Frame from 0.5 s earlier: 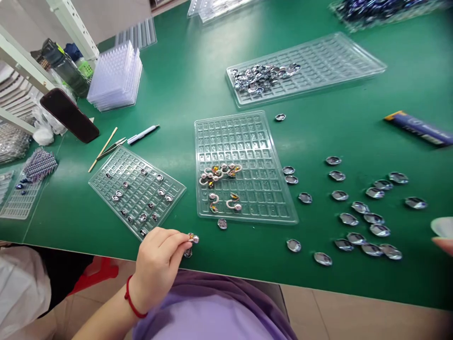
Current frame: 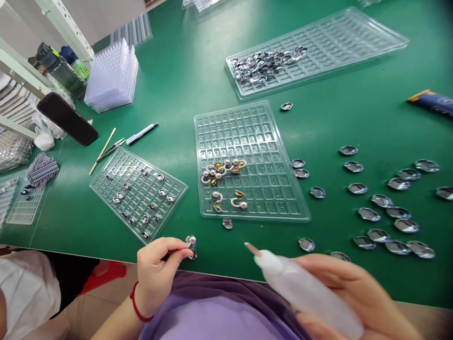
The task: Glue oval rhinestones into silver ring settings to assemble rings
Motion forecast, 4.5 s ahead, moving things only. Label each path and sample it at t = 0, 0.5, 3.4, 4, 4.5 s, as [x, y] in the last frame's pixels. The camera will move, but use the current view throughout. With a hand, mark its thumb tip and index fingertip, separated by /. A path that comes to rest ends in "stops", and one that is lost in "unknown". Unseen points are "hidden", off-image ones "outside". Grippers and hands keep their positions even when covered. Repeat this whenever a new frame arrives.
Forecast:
silver ring setting: [190, 242] [192, 243] [203, 257] [191, 250] [167, 261]
clear needle-tip glue bottle: [336, 265] [259, 286] hidden [413, 203] [340, 118]
left hand: [188, 247]/[190, 252] [189, 250]/[193, 253] [191, 257]/[203, 255] [181, 249]/[187, 246] [164, 257]/[162, 255]

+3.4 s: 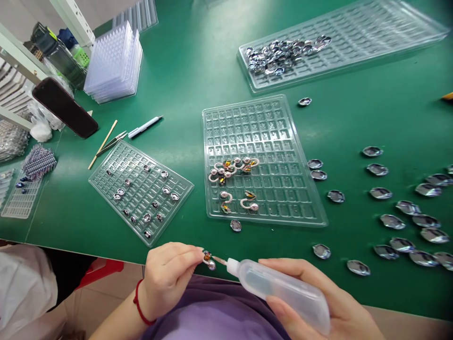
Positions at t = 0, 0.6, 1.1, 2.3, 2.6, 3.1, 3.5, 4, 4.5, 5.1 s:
silver ring setting: [209, 260] [195, 252] [170, 263] [201, 291] [204, 296] [214, 302] [214, 302] [219, 303] [219, 309] [219, 318]
clear needle-tip glue bottle: hidden [452, 211] [369, 114] stops
oval rhinestone: [196, 256] [196, 256] [196, 256] [207, 279] [210, 283] [214, 285] hidden hidden hidden hidden
left hand: [195, 259]/[209, 259] [184, 250]/[192, 248] [166, 259]/[164, 257] [205, 296]/[202, 277] [207, 294]/[205, 284] [206, 295]/[215, 288] [204, 294]/[218, 288] [207, 297]/[220, 291] [216, 307]/[219, 295] [217, 312]/[217, 302]

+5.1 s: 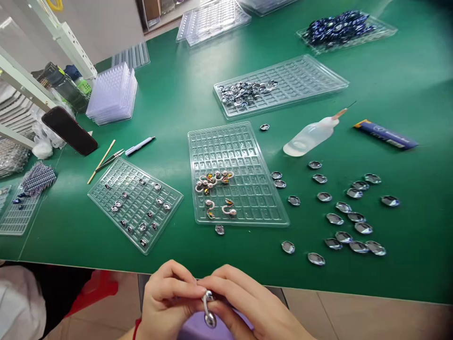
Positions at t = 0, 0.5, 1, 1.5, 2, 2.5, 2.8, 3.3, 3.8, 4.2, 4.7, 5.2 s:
silver ring setting: [209, 309] [208, 307] [220, 315] [227, 314] [218, 304] [228, 314] [224, 304] [224, 294] [224, 293] [225, 299] [276, 308] [250, 315]
left hand: [207, 305]/[206, 294] [206, 303]/[207, 291] outside/[216, 276] [229, 324]/[224, 277] [216, 290]/[208, 324] [230, 306]/[225, 333] [228, 297]/[230, 317] [224, 286]/[230, 304] [223, 285]/[231, 299] [223, 284]/[229, 298] [258, 330]/[253, 338] [251, 314]/[255, 309]
right hand: [216, 301]/[195, 292] [210, 297]/[196, 302] [217, 304]/[203, 310] [222, 305]/[208, 308] [225, 294]/[213, 290] [237, 299]/[219, 287] [237, 294]/[220, 279] [235, 284]/[235, 295] [237, 284]/[234, 299] [239, 284]/[223, 287] [272, 302]/[268, 301] [260, 308]/[249, 299]

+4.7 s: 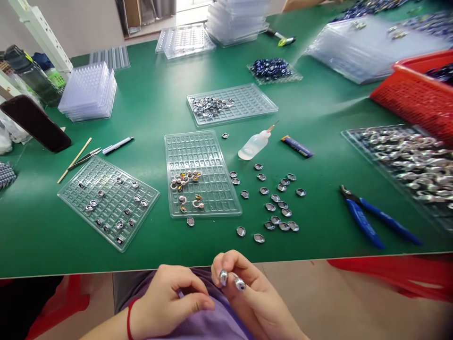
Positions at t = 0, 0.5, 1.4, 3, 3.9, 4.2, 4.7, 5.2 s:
silver ring setting: [232, 280] [214, 292] [197, 288] [385, 169] hidden hidden hidden hidden
silver ring setting with gold cup: [198, 202] [198, 202] [198, 202] [198, 202] [198, 202] [193, 204] [171, 264] [159, 266]
left hand: [220, 303]/[216, 312] [215, 291]/[218, 287] [197, 278]/[201, 289] unknown
right hand: [230, 276]/[227, 277] [221, 284]/[213, 277] [204, 273]/[191, 272] [395, 165]/[380, 162] [217, 200]/[208, 198] [191, 205]/[191, 208] [180, 262]/[168, 255] [177, 269]/[164, 271]

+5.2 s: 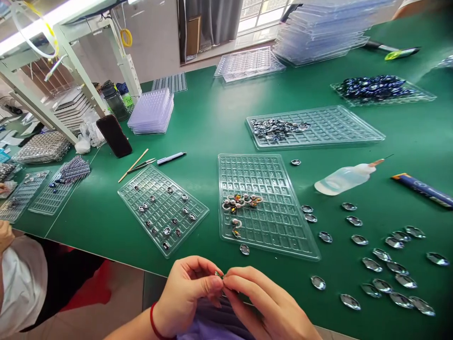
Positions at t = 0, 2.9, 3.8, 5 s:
silver ring setting with gold cup: [219, 277] [225, 282] [225, 291] hidden
oval rhinestone: hidden [194, 268] [201, 280] [205, 286]
left hand: [226, 281]/[220, 277] [197, 279]/[196, 259] [209, 297]/[200, 272] [211, 297]/[208, 281]
right hand: [233, 289]/[220, 285] [215, 280]/[212, 286] [209, 285]/[207, 294] [221, 292]/[208, 298]

